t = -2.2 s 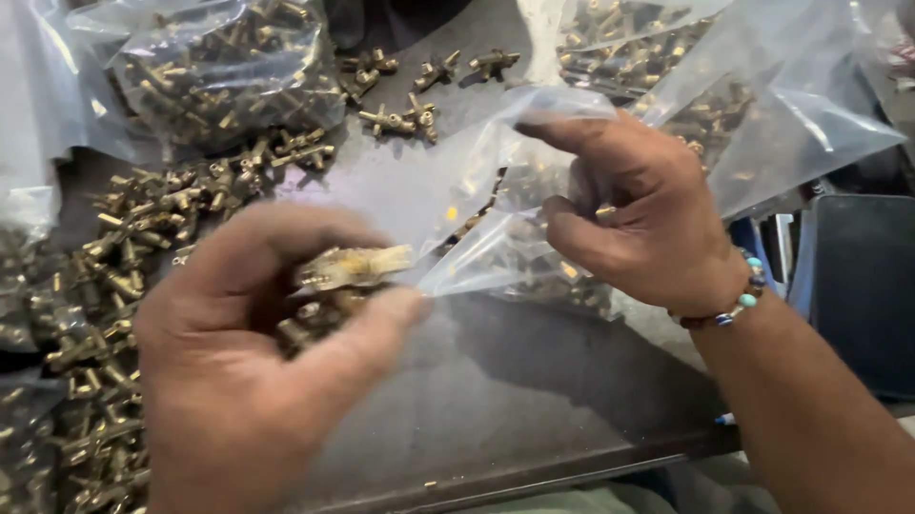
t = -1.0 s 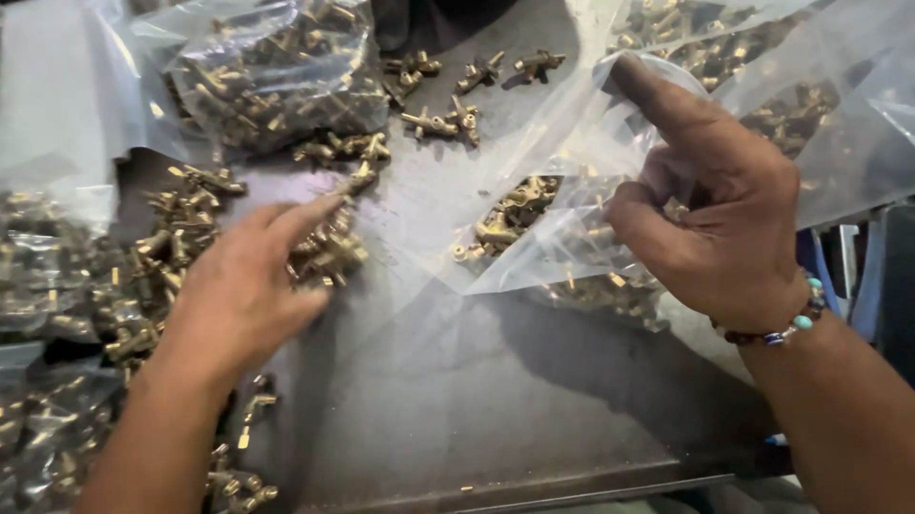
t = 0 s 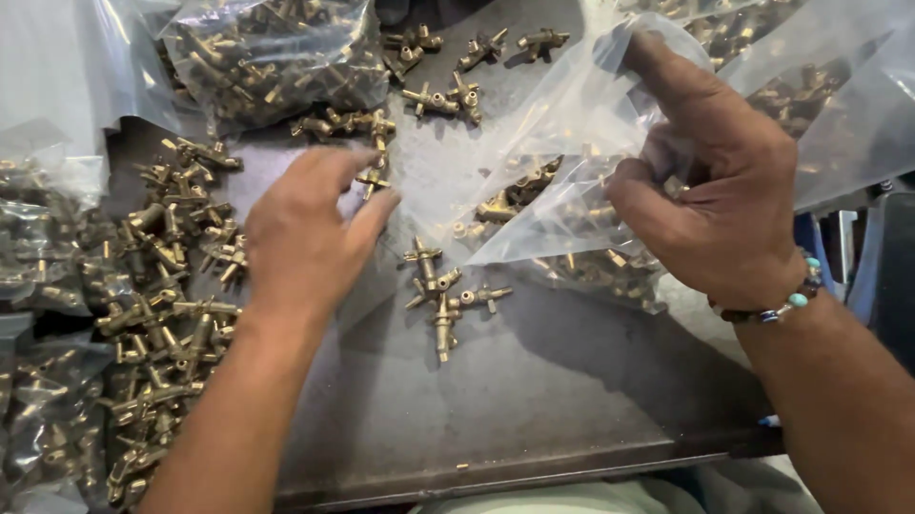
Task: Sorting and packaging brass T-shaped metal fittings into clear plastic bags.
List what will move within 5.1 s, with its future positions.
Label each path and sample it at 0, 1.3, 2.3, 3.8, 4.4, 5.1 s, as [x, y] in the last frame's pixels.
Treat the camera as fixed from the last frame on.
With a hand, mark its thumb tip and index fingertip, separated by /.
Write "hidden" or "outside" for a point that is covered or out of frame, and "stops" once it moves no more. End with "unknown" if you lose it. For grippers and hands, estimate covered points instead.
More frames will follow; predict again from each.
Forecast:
clear plastic bag of brass fittings: [575, 200] [562, 190] [583, 175] [544, 193] [539, 191] [551, 185]
handful of brass fittings: [446, 293] [455, 315] hidden hidden hidden hidden
handful of brass fittings: hidden hidden hidden [384, 290] [384, 290] [432, 304]
brass T-shaped fitting: hidden hidden hidden [326, 357] [251, 233] [251, 233]
left hand: [392, 197]/[370, 158] [470, 323]/[454, 305] [464, 83]/[427, 100] [348, 360]/[321, 316] [359, 300]/[321, 250] [466, 315]/[446, 283]
right hand: [622, 172]/[636, 39] [629, 168]/[641, 30] [665, 157]/[681, 9] [616, 177]/[591, 95] [613, 176]/[585, 94] [615, 184]/[607, 104]

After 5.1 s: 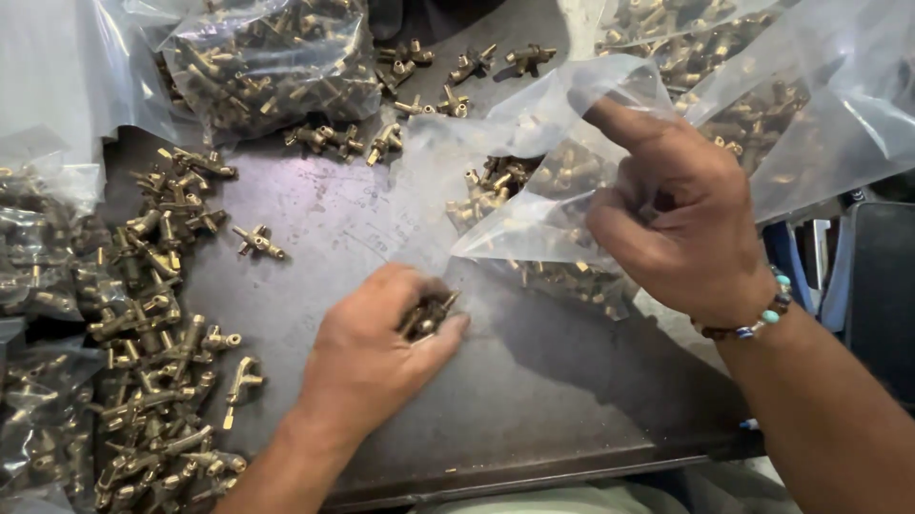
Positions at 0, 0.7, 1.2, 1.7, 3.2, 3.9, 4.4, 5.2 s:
clear plastic bag of brass fittings: [540, 200] [534, 186] [472, 204] [588, 330] [669, 294] stops
handful of brass fittings: [426, 314] [536, 145] hidden hidden hidden hidden hidden hidden
left hand: [459, 324]/[439, 294] [513, 134]/[510, 63] [434, 42]/[445, 78] [845, 140]/[736, 148] unknown
right hand: [600, 199]/[589, 125] [608, 219]/[629, 79] unknown

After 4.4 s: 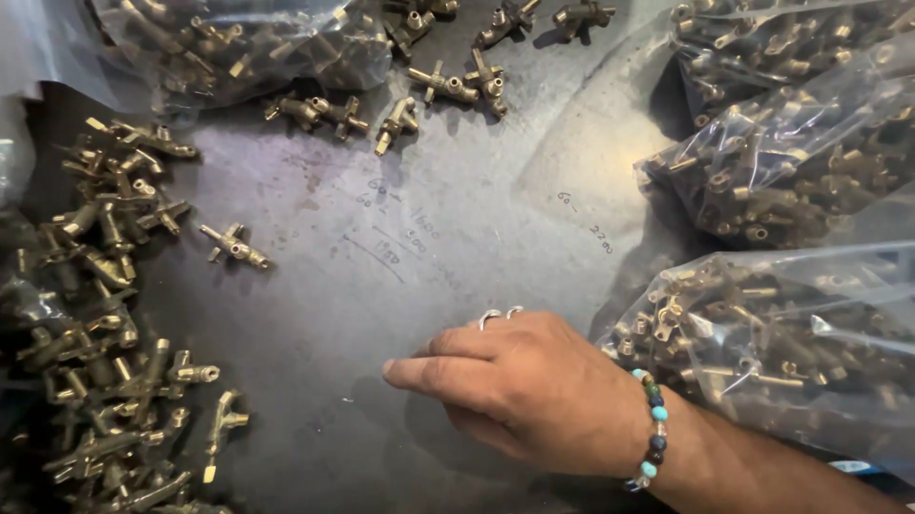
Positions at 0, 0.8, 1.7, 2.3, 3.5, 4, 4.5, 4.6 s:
clear plastic bag: hidden [335, 263] [375, 358] [801, 453] [555, 239] [557, 196] [570, 209] [553, 207]
left hand: [42, 44]/[41, 57] [203, 304]/[255, 235] [114, 354]/[157, 318] outside/[696, 311] [466, 309]/[421, 235] [495, 347]/[407, 237] [494, 350]/[449, 273] [498, 358]/[451, 285]
right hand: [453, 409]/[392, 375] [511, 306]/[492, 191] [517, 287]/[510, 285] [557, 400]/[574, 337] [537, 340]/[500, 305] [551, 323]/[514, 262] [541, 339]/[483, 282] [536, 339]/[483, 279]

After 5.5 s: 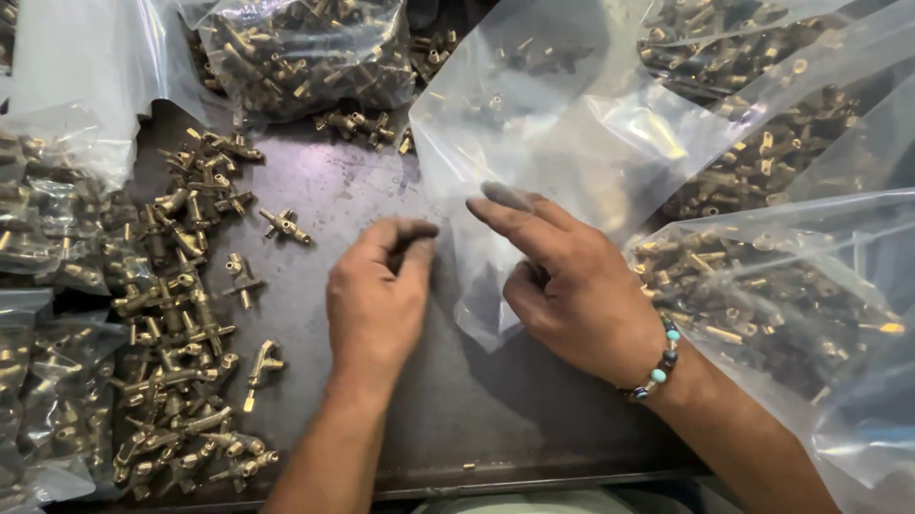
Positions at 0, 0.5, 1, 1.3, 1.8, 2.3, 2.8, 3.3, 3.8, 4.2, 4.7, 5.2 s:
clear plastic bag: [550, 157] [535, 166] [494, 181] [505, 160] [536, 176] [547, 184] [563, 189] [559, 189] [564, 190] [550, 188] [533, 174] [528, 195]
handful of brass fittings: hidden hidden hidden hidden hidden [327, 359] [402, 355] [402, 355] [433, 340] [398, 335] [472, 262] [470, 274]
left hand: [432, 247]/[427, 226] [441, 265]/[428, 228] [363, 245]/[369, 230] [419, 239]/[406, 180] [302, 353]/[267, 279] [319, 415]/[303, 325] [329, 407]/[325, 359] [328, 340]/[311, 283] [458, 387]/[451, 344] [427, 347]/[413, 322] [513, 251]/[512, 239] [438, 448]/[429, 399]
right hand: [521, 276]/[481, 191] [529, 267]/[475, 202] [527, 259]/[486, 200] [512, 254]/[481, 181] [517, 272]/[473, 199] [522, 263]/[497, 174] [530, 256]/[523, 159] [531, 263]/[515, 165] [526, 268]/[508, 168] [518, 277]/[491, 174] [489, 319]/[470, 225] [506, 303]/[501, 202]

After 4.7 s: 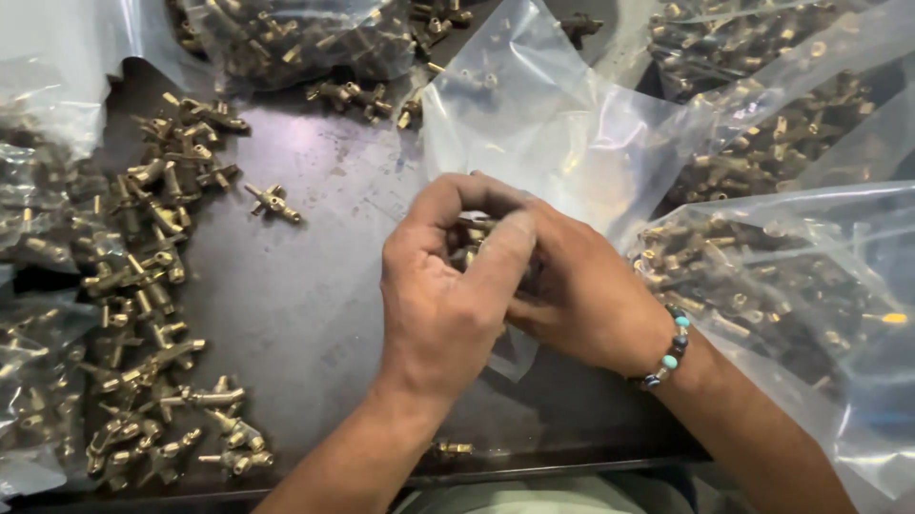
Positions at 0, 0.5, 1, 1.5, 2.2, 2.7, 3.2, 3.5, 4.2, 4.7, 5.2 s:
clear plastic bag: [543, 150] [535, 174] [533, 175] [510, 179] [505, 157] [511, 166] [514, 166] [516, 165] [472, 180] [477, 160] [514, 152]
brass T-shaped fitting: [272, 203] [272, 203] [272, 203] [272, 203] [283, 225] hidden hidden hidden hidden hidden hidden
brass T-shaped fitting: [449, 448] [449, 448] [464, 369] [398, 228] hidden hidden hidden hidden hidden hidden hidden
handful of brass fittings: hidden hidden hidden hidden [227, 197] [416, 290] [416, 290] [452, 283] [410, 353] [532, 193] hidden
brass T-shaped fitting: hidden hidden hidden hidden hidden [240, 298] [316, 256] [264, 271] stops
left hand: [525, 227]/[523, 215] [435, 428]/[426, 379] [446, 396]/[444, 370] [440, 213]/[427, 217] [283, 220]/[230, 167] [280, 311]/[246, 265] [357, 289]/[316, 220] [493, 345]/[459, 238] [422, 373]/[422, 348] [502, 206]/[494, 121] [182, 172]/[198, 108]
right hand: [491, 300]/[475, 201] [507, 284]/[506, 179] [512, 286]/[506, 165] [531, 267]/[546, 124] [547, 237]/[534, 113] [552, 232]/[545, 112] [552, 231]/[545, 108] [556, 226]/[552, 101] [524, 261]/[510, 126] [519, 268]/[533, 107] [558, 213]/[610, 64]

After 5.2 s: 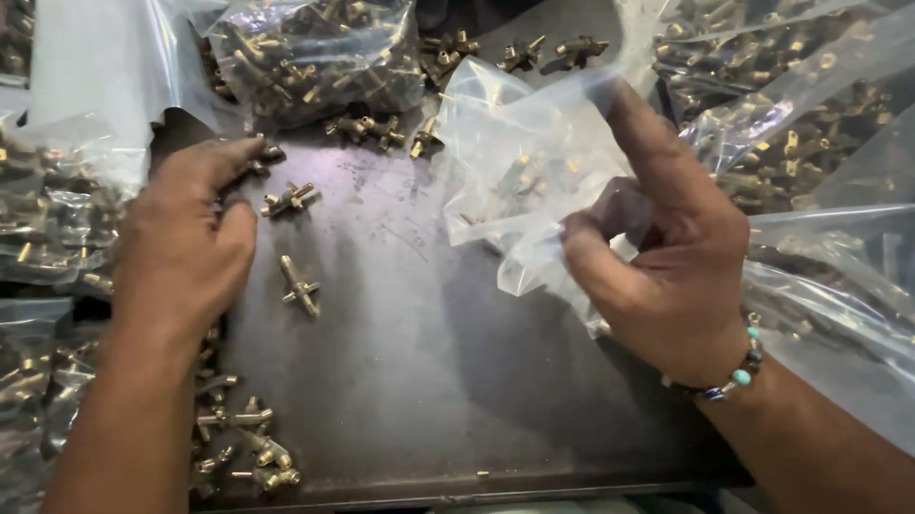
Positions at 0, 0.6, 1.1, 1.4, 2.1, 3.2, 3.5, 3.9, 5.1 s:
clear plastic bag: [532, 171] [518, 176] [512, 179] [514, 174] [516, 174] [511, 179] [510, 182] [510, 176] [604, 169]
brass T-shaped fitting: [299, 287] [299, 287] [295, 290] [313, 307] hidden hidden hidden hidden hidden
handful of brass fittings: [250, 160] [304, 219] [330, 238] [330, 238] [382, 254] [315, 302] [326, 336] [435, 272] hidden
left hand: [239, 199]/[252, 143] [255, 239]/[278, 168] [309, 314]/[276, 287] [303, 334]/[295, 297] [404, 275]/[379, 223] [222, 278]/[307, 258] [353, 346]/[325, 301] [472, 291]/[463, 263] [460, 217]/[450, 189]
right hand: [577, 228]/[620, 87] [573, 233]/[593, 109] [569, 237]/[584, 113] [570, 238]/[580, 117] [546, 255]/[569, 127] [538, 259]/[556, 134] [519, 283]/[545, 141] [509, 325]/[526, 158] [650, 204]/[670, 120]

